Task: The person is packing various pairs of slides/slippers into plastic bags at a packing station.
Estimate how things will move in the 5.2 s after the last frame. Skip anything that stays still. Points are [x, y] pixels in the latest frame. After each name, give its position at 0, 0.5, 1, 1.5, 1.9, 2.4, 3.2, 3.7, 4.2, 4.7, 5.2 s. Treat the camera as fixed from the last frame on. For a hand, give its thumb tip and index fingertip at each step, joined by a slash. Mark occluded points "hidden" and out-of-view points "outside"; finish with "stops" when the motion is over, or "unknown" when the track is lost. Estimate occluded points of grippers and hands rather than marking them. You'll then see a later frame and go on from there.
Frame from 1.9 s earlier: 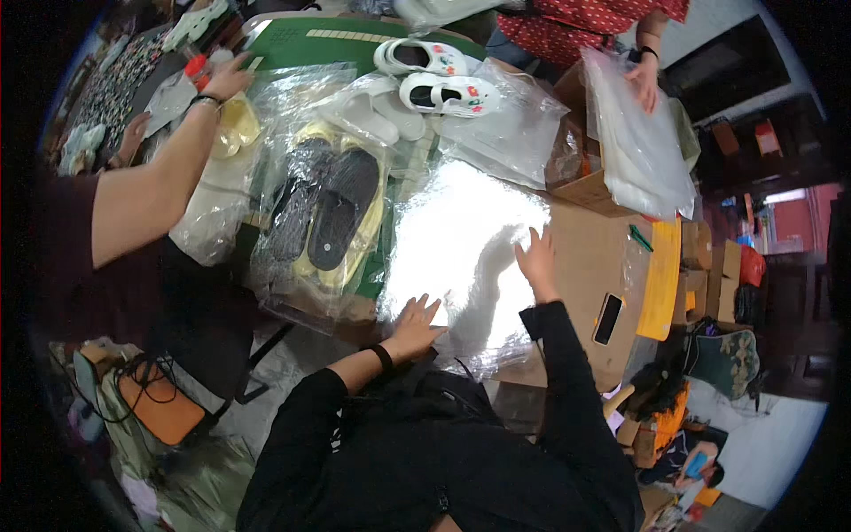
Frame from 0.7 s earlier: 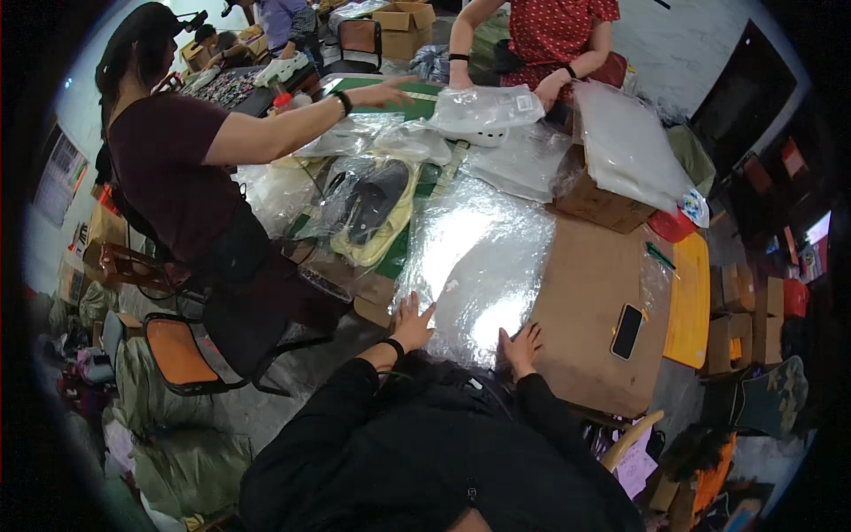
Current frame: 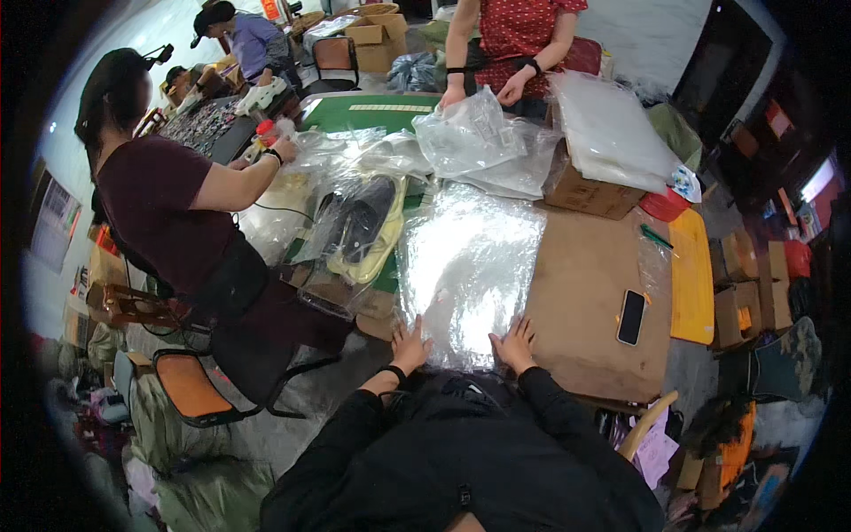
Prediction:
black slides in a clear bag: [354, 219] [354, 219] [354, 219] [356, 227] [376, 253] [378, 208] [382, 215] stops
right hand: [491, 336]/[522, 319] [492, 334]/[521, 316] [470, 306]/[476, 281] [417, 258]/[417, 263] [413, 228]/[402, 245] [402, 169]/[405, 173] [416, 198]/[433, 191] [456, 292]/[462, 281] stops

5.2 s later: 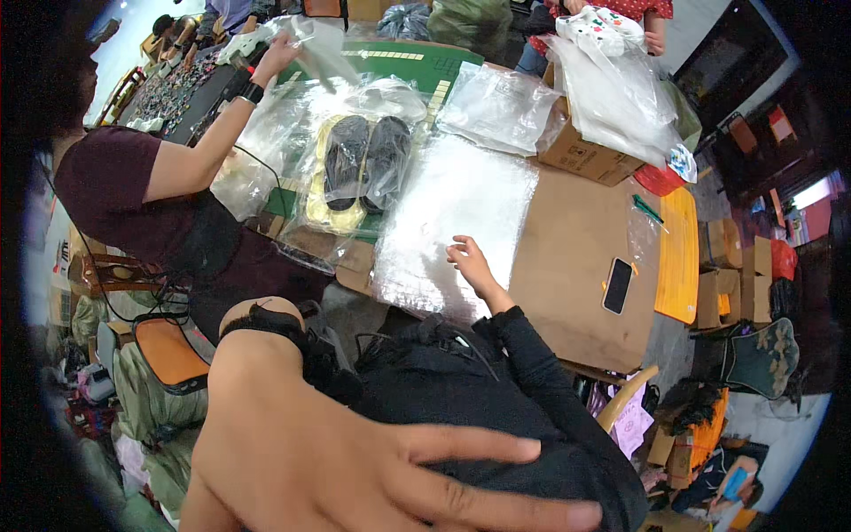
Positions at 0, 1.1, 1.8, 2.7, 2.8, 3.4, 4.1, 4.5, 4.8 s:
right hand: [449, 249]/[454, 239] [546, 505]/[558, 492] outside [458, 268]/[464, 249] [459, 275]/[468, 253] [488, 276]/[518, 282] [487, 270]/[486, 270] [494, 259]/[515, 248] [450, 240]/[460, 221]

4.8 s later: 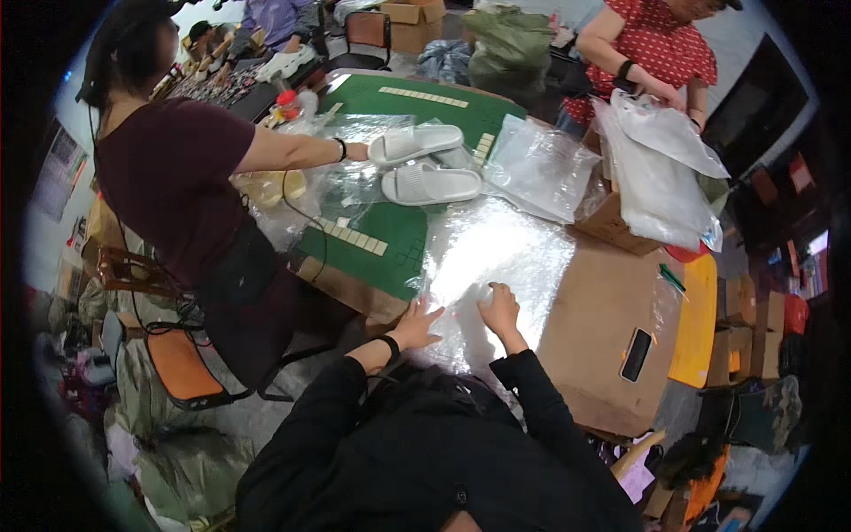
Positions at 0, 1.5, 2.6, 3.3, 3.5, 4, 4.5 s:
white slide: [431, 185] [426, 169] [495, 313] [484, 310] [484, 310] [483, 308] [518, 337]
white slide: [415, 144] [456, 155] [549, 336] [546, 322] [544, 313] [532, 299] [537, 388]
clear plastic bag: hidden hidden hidden hidden hidden [485, 266] [486, 301]
left hand: [439, 341]/[443, 308] [413, 205]/[406, 201] [493, 277]/[493, 268] [438, 357]/[452, 351] [443, 361]/[457, 353] [445, 369]/[457, 362] [455, 324]/[469, 312]
right hand: [481, 303]/[493, 285] [478, 334]/[490, 319] [542, 333]/[526, 324] [532, 328]/[541, 329] [527, 320]/[535, 313] [512, 307]/[521, 304] [539, 372]/[531, 367]

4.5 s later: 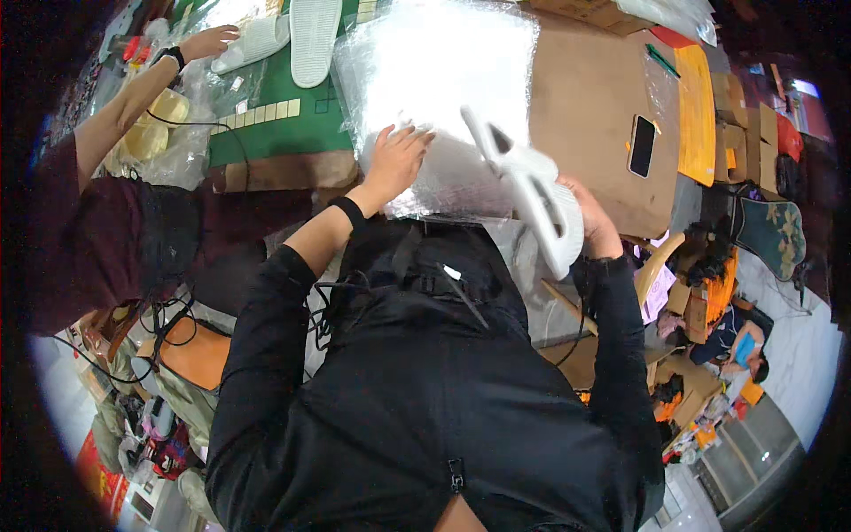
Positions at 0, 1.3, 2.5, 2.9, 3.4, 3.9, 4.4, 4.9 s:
white slide: [503, 153] [472, 155] [417, 48] [393, 50] [404, 47] [347, 63] outside [246, 11]
white slide: [548, 219] [529, 135] [475, 35] [439, 48] [469, 52] [419, 63] outside outside
clear plastic bag: [445, 113] [430, 85] [429, 74] [406, 82] [417, 78] [386, 73] outside [260, 2]
left hand: [418, 154]/[429, 135] [463, 142]/[490, 120] [435, 162]/[473, 153] [390, 129]/[345, 87] [379, 143]/[373, 113] [364, 108]/[383, 108] outside [318, 44]/[279, 53]
right hand: [541, 190]/[529, 184] [508, 165]/[511, 152] [462, 75]/[469, 69] [438, 78]/[437, 78] [444, 55]/[444, 64] [411, 98]/[407, 86] [462, 86]/[466, 63] [453, 113]/[457, 92]

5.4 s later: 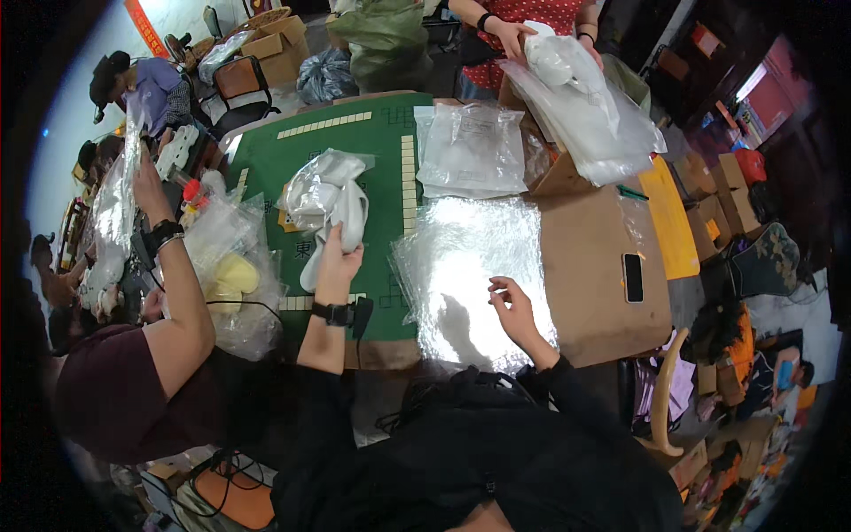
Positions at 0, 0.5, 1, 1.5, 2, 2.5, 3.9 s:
white slide: [350, 217] [514, 282] [515, 287] [513, 280] [527, 272] [528, 371] [482, 242]
white slide: [318, 259] [475, 241] [458, 265] [463, 279] [498, 268] [517, 326] [451, 250]
clear plastic bag: [479, 279] [479, 279] [479, 279] [479, 279] [475, 298] [485, 284] [461, 268]
left hand: [337, 223]/[341, 222] [438, 286]/[466, 298] [481, 302]/[490, 299] [471, 363]/[476, 344] [469, 347]/[467, 324] [466, 303]/[468, 290] [468, 325]/[466, 302]
right hand: [493, 296]/[492, 282] [474, 282]/[490, 246] [523, 279]/[530, 264] [484, 311]/[494, 286] [526, 289]/[522, 279] [542, 360]/[530, 350] [487, 206]/[480, 195]

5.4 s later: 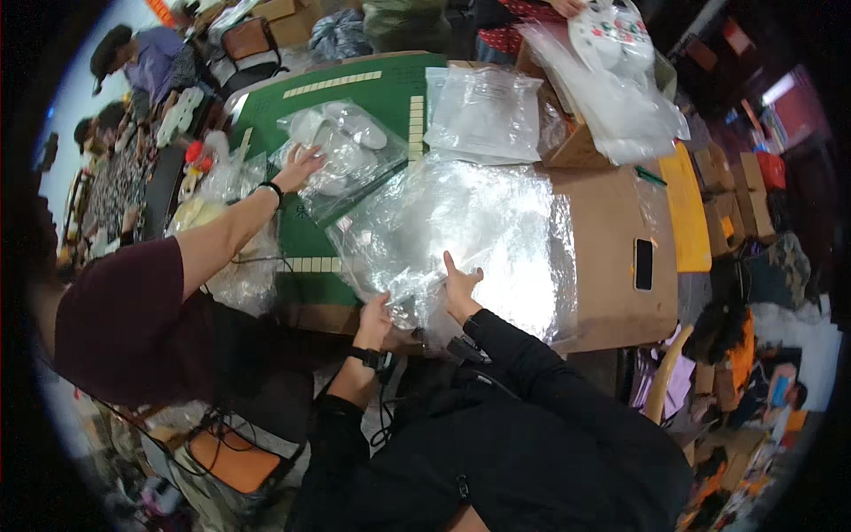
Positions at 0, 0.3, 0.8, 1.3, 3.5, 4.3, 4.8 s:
bunch of empty clear plastic bags: [406, 246] [443, 235] [510, 264] [496, 259] stops
left hand: [394, 292]/[393, 292] [432, 307]/[434, 300] [446, 301]/[444, 287] [452, 289]/[431, 271] unknown
right hand: [454, 252]/[477, 268] [470, 253]/[487, 230] [566, 286]/[568, 264] [547, 279]/[565, 259] [531, 292]/[541, 268] [531, 288]/[542, 263] [545, 274]/[573, 261]

